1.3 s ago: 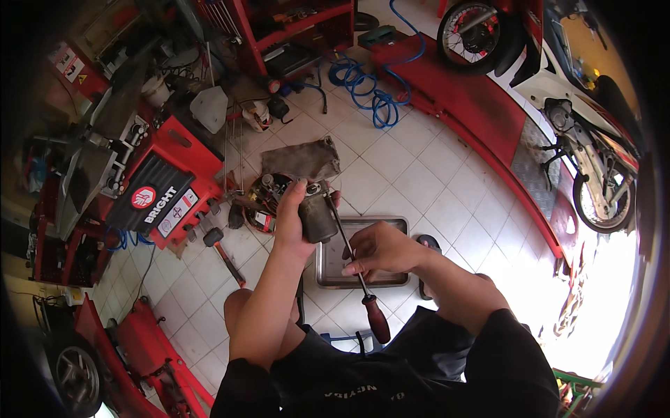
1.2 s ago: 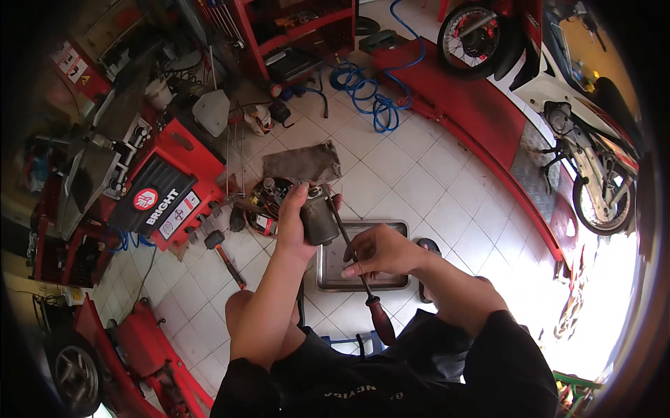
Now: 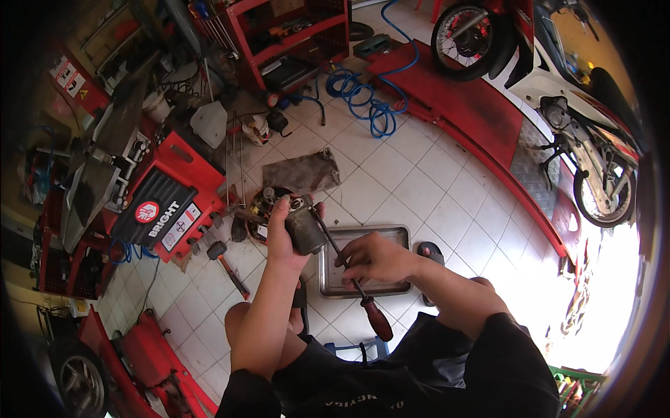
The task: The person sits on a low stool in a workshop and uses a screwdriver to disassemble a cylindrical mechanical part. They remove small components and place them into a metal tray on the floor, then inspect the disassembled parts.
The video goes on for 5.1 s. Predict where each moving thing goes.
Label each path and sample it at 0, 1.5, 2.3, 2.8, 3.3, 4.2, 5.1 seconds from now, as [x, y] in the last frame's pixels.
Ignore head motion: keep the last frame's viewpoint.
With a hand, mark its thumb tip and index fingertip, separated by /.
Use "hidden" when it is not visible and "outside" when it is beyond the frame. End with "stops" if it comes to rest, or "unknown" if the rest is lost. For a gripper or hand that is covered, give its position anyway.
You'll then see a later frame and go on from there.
long red-handled screwdriver: [354, 278] [356, 278] [358, 275] [366, 278] [380, 281] [411, 263] [394, 265]
dark cylindrical motor housing: [306, 231] [304, 231] [294, 228] [294, 232] [302, 233] [322, 264] [267, 234]
metal motor end cap: [297, 205] [295, 204] [282, 202] [284, 205] [291, 206] [327, 245] [254, 210]
left hand: [283, 200]/[296, 198] [279, 199]/[299, 195] [262, 197]/[290, 193] [250, 201]/[289, 190] [262, 199]/[305, 194] [316, 234]/[325, 236] [231, 204]/[264, 201]
right hand: [344, 275]/[341, 269] [342, 283]/[349, 266] [344, 280]/[353, 264] [352, 281]/[361, 269] [365, 286]/[373, 275] [406, 269]/[414, 261] [390, 287]/[395, 286]

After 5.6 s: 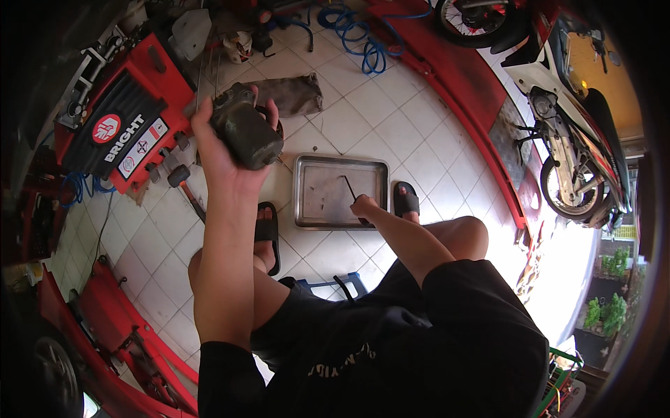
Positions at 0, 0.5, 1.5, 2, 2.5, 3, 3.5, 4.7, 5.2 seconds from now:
long red-handled screwdriver: [355, 199] [341, 226] [334, 220] [342, 237] [338, 218] [342, 221] [348, 239] [355, 228] [350, 240]
dark cylindrical motor housing: [250, 136] [254, 132] [274, 126] [285, 127] [285, 128] [286, 130] [285, 132] [286, 140] [285, 140]
metal motor end cap: [233, 102] [237, 98] [261, 92] [273, 91] [273, 94] [274, 94] [273, 95] [277, 104] [275, 103]
left hand: [205, 96]/[237, 91] [211, 92]/[237, 88] [232, 84]/[263, 82] [247, 82]/[272, 83] [249, 85]/[275, 84] [248, 83]/[274, 86] [249, 86]/[278, 85] [256, 92]/[279, 96] [250, 92]/[276, 93]
right hand: [355, 207]/[358, 210] [343, 235]/[347, 234] [335, 229]/[339, 228] [341, 245]/[347, 243] [340, 228]/[342, 228] [346, 229]/[347, 228] [349, 248]/[353, 244] [352, 235]/[358, 236] [350, 247]/[354, 248]

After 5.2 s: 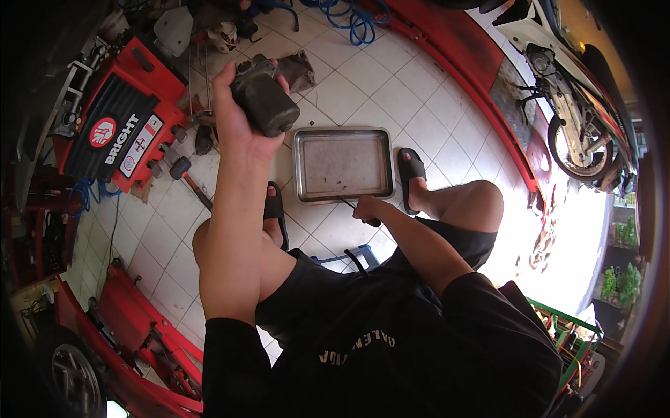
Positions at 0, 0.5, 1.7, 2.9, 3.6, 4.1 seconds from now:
long red-handled screwdriver: [358, 210] [347, 199] [359, 215] [363, 187] [362, 90] [384, 100]
dark cylindrical motor housing: [267, 104] [266, 103] [268, 104] [269, 105] [325, 125] [355, 125]
metal motor end cap: [253, 71] [254, 70] [257, 70] [258, 72] [321, 94] [339, 94]
left hand: [226, 63]/[253, 62] [227, 62]/[255, 62] [231, 64]/[256, 62] [234, 65]/[261, 65] [302, 83]/[314, 83] [335, 101]/[335, 83]
right hand: [359, 217]/[363, 219] [349, 206]/[352, 207] [362, 222]/[364, 225] [360, 194]/[363, 194] [349, 138]/[347, 122] [352, 152]/[359, 137]

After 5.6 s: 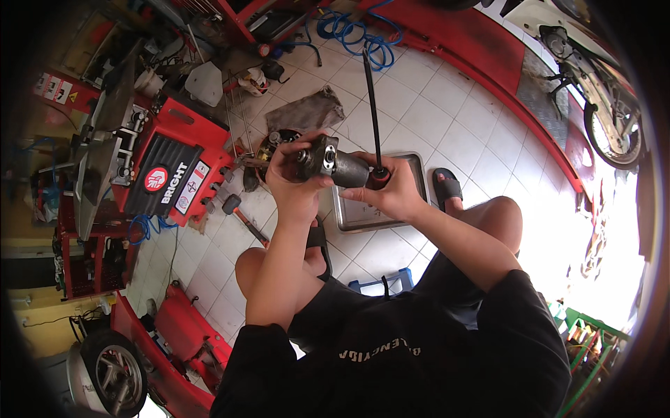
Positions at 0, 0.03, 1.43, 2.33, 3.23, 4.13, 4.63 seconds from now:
long red-handled screwdriver: [377, 141] [381, 140] [407, 145] [436, 127] [420, 129] [438, 112] [454, 114]
dark cylindrical motor housing: [350, 170] [353, 171] [369, 162] [397, 139] [382, 157] [400, 117] [424, 100]
metal motor end cap: [316, 160] [319, 162] [254, 166] [273, 161] [211, 169] [368, 178] [428, 145]
motor armature with splined shaft: hidden hidden [350, 148] [385, 119] [362, 141] [372, 93] [408, 73]
left hand: [333, 183]/[307, 144] [337, 186]/[308, 145] [237, 145]/[285, 133] [317, 160]/[274, 126] [266, 164]/[205, 157] [312, 171]/[324, 175] [338, 192]/[329, 194]
right hand: [345, 198]/[350, 160] [347, 199]/[351, 161] [377, 180]/[372, 167] [409, 166]/[392, 152] [400, 177]/[378, 167] [413, 127]/[409, 150] [438, 107]/[428, 135]

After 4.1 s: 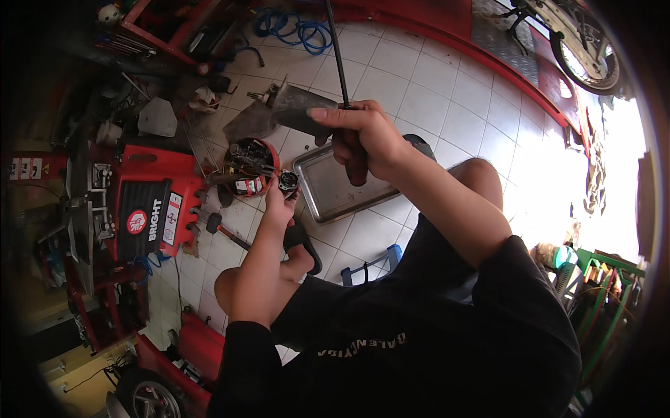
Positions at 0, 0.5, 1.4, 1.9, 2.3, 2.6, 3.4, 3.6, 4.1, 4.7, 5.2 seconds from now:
long red-handled screwdriver: [343, 89] [370, 83] [390, 70] [378, 75] [379, 77] [372, 75] [375, 77] [376, 77] [378, 78] [332, 104] [289, 133]
dark cylindrical motor housing: [303, 110] [328, 80] [352, 67] [339, 71] [337, 71] [330, 71] [334, 72] [334, 70] [335, 72] [303, 126] [280, 165]
metal motor end cap: [287, 183] [344, 128] [328, 154] [319, 173] stops
motor armature with splined shaft: [264, 97] [300, 59] [328, 44] [314, 49] [313, 48] [306, 48] [311, 48] [312, 47] [314, 47] [275, 113] [291, 160]
left hand: [270, 176]/[284, 176] [309, 186]/[302, 190] [312, 173]/[320, 177] [302, 180]/[308, 183] [313, 186]/[310, 184] [314, 197]/[307, 187] [320, 194]/[311, 176] [319, 193]/[310, 178] [318, 192]/[310, 184] [272, 124]/[305, 108] [290, 165]/[275, 155]
right hand: [315, 116]/[326, 140] [345, 83]/[346, 116] [363, 71]/[366, 104] [350, 74]/[351, 109] [352, 73]/[348, 105] [342, 74]/[342, 109] [348, 70]/[348, 113] [349, 71]/[350, 111] [351, 74]/[351, 112] [304, 144]/[318, 152] [294, 171]/[315, 167]

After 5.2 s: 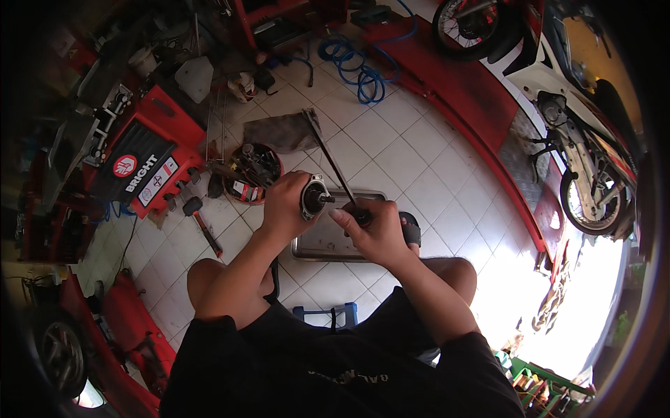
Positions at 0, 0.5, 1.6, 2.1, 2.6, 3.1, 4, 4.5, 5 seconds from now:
long red-handled screwdriver: [340, 178] [321, 199] [416, 180] [381, 202] [351, 218] [344, 228] [345, 181] [341, 212] [342, 226]
dark cylindrical motor housing: [311, 198] [319, 211] [263, 186] [265, 172] [271, 168] [271, 178] [262, 160] [266, 178] [284, 180]
motor armature with splined shaft: [322, 199] [329, 215] [410, 208] [363, 217] [338, 205] [335, 211] [312, 217] stops
left hand: [318, 202]/[313, 187] [324, 211]/[321, 193] [283, 191]/[269, 170] [276, 159]/[271, 154] [279, 148]/[278, 149] [279, 161]/[278, 161] [280, 157]/[274, 151] [268, 179]/[264, 161] [284, 184]/[287, 163]
right hand: [331, 215]/[345, 218] [331, 217]/[342, 221] [418, 190]/[420, 199] [372, 211]/[375, 218] [345, 210]/[338, 217] [338, 219]/[332, 227] [343, 193]/[342, 199] [352, 225]/[362, 225] [348, 237]/[358, 242]

